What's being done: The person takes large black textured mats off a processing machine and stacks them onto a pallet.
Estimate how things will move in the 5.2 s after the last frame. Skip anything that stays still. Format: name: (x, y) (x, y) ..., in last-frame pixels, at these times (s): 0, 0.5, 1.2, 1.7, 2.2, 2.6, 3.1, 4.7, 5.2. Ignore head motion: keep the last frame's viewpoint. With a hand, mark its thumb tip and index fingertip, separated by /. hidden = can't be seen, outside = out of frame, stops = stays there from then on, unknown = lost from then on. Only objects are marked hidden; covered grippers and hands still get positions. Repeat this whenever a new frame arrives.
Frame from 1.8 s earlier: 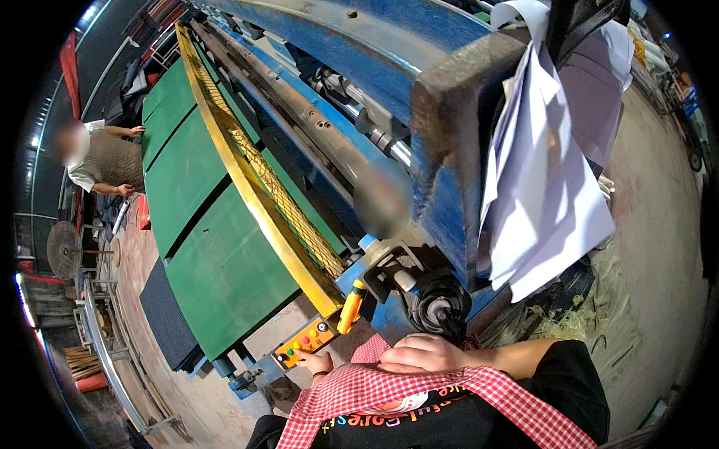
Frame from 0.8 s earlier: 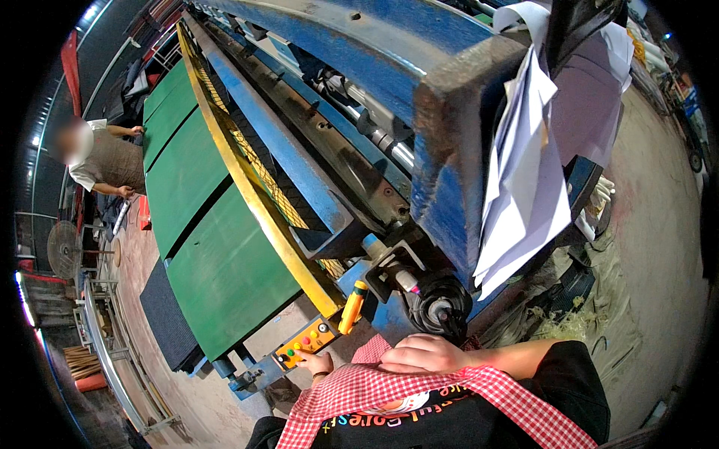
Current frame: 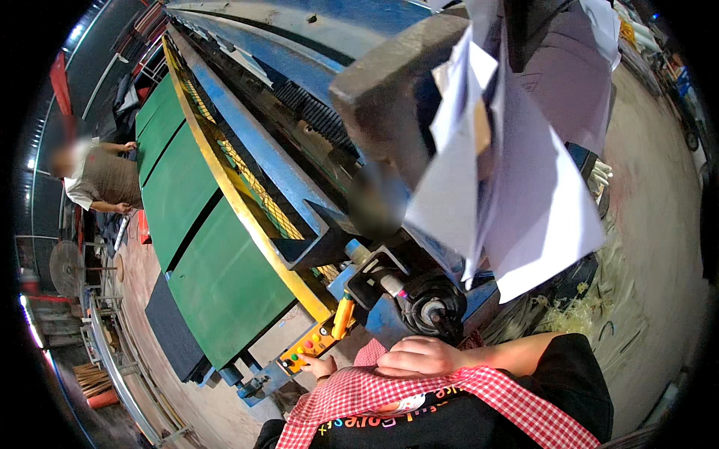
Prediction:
right hand: (385, 376)/(380, 364) (386, 377)/(380, 365) (386, 377)/(377, 367) (393, 377)/(378, 368) (401, 375)/(382, 369) (410, 353)/(399, 354) (395, 376)/(382, 382) (419, 403)/(419, 402) (256, 347)/(257, 339)

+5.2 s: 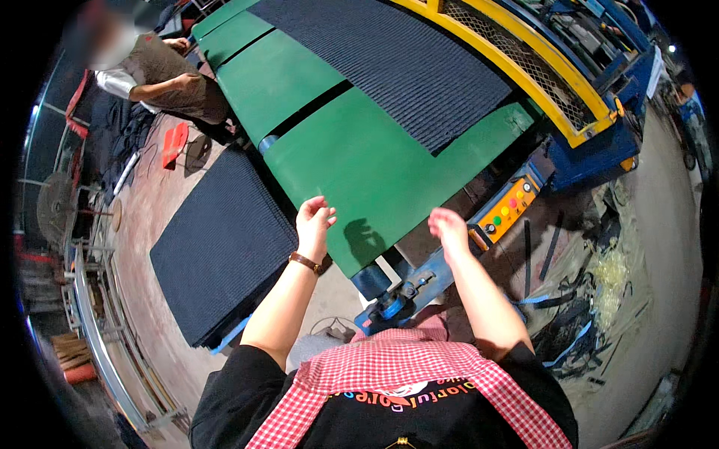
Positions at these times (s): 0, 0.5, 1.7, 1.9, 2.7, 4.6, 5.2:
black ribbed mat: (410, 73) (410, 73) (350, 91) (354, 89) (335, 95) (360, 103) (325, 126)
left hand: (329, 208)/(325, 199) (327, 233)/(326, 224) (346, 156)/(339, 155) (335, 158)/(324, 152) (291, 177)/(286, 169) (318, 151)/(307, 158) (245, 174)/(241, 166)
right hand: (437, 219)/(435, 211) (426, 159)/(424, 162) (382, 197)/(383, 196) (392, 191)/(406, 191) (374, 200)/(359, 177) (419, 181)/(425, 181) (456, 160)/(451, 163)

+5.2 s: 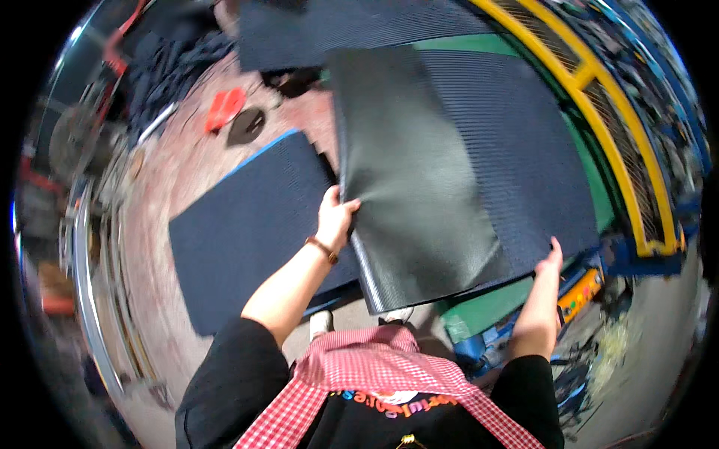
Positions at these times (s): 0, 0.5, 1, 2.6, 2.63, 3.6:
black ribbed mat: (455, 168) (282, 215) (259, 249) (266, 256) (267, 256) hidden
left hand: (358, 200)/(350, 186) (205, 232)/(205, 216) (212, 291)/(199, 282) (254, 307)/(242, 308) (255, 307)/(243, 307) (263, 310)/(262, 309)
right hand: (553, 235)/(544, 234) (396, 254)/(417, 253) (306, 288)/(311, 292) (351, 263)/(358, 265) (355, 266)/(360, 265) (378, 265)/(376, 272)

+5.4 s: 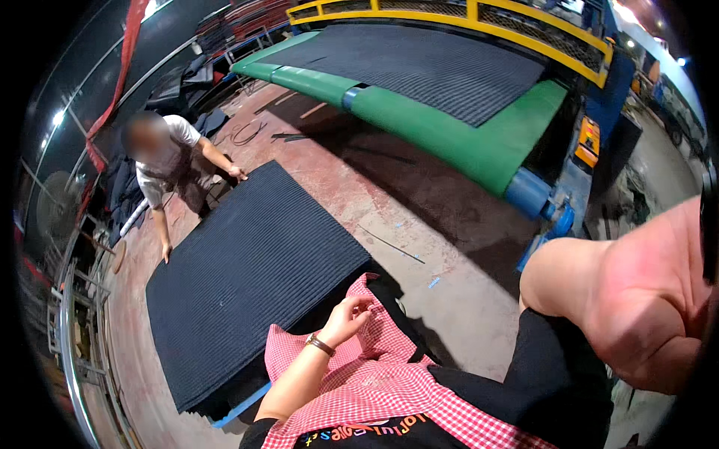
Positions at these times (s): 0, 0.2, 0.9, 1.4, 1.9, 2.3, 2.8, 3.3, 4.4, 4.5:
black ribbed mat: (438, 70) (438, 70) (420, 80) (408, 65) (437, 80) (439, 87) (428, 91) (369, 110) (224, 312) (220, 318)
left hand: (371, 312)/(371, 300) (375, 306)/(377, 295) (370, 302)/(371, 291) (368, 249)/(369, 238) (410, 92)/(404, 105) (383, 86)/(376, 108) (390, 92)/(381, 103) (283, 115)/(277, 113) (198, 369)/(201, 369) (177, 371)/(183, 375)
right hand: (650, 290)/(672, 294) (654, 207)/(677, 208) (453, 151)/(440, 133) (490, 56)/(493, 67) (499, 93)/(510, 95) (486, 111)/(493, 99) (499, 103)/(505, 98) (459, 137)/(443, 100) (329, 319)/(305, 305) (330, 317)/(308, 306)

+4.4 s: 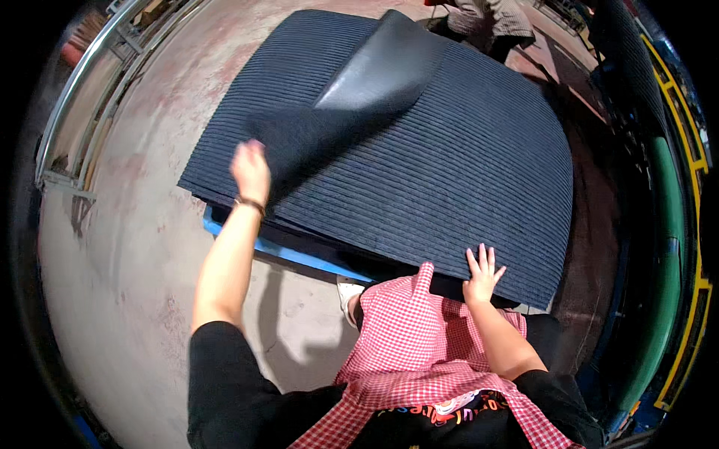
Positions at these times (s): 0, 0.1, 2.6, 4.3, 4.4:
left hand: (267, 166)/(268, 167) (230, 139)/(231, 148) (329, 215)/(327, 215) (413, 307)/(410, 297) (413, 306)/(411, 297)
right hand: (465, 278)/(469, 246) (468, 278)/(467, 248) (542, 273)/(540, 277) (651, 364)/(654, 356) (651, 363)/(655, 355)

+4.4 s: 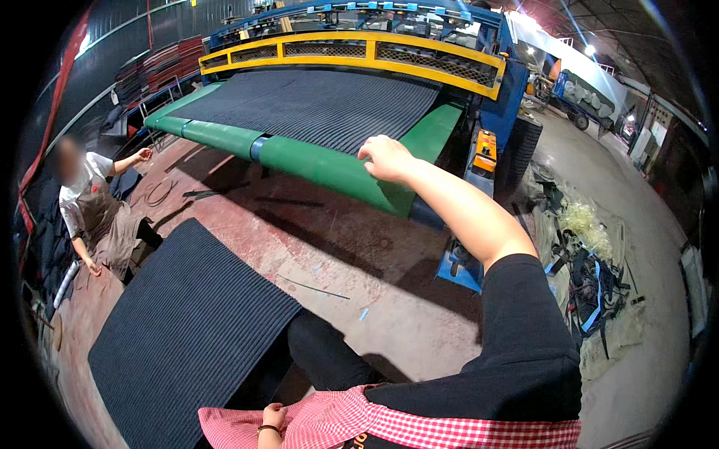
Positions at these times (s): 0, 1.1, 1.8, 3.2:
black ribbed mat: (343, 109) (312, 137) (314, 134) (304, 144)
left hand: (285, 409)/(281, 406) (289, 412)/(286, 410) (276, 380)/(273, 375) (220, 159)/(218, 162)
right hand: (369, 164)/(363, 159) (333, 207)/(319, 194) (279, 147)/(290, 154) (379, 183)/(355, 140)

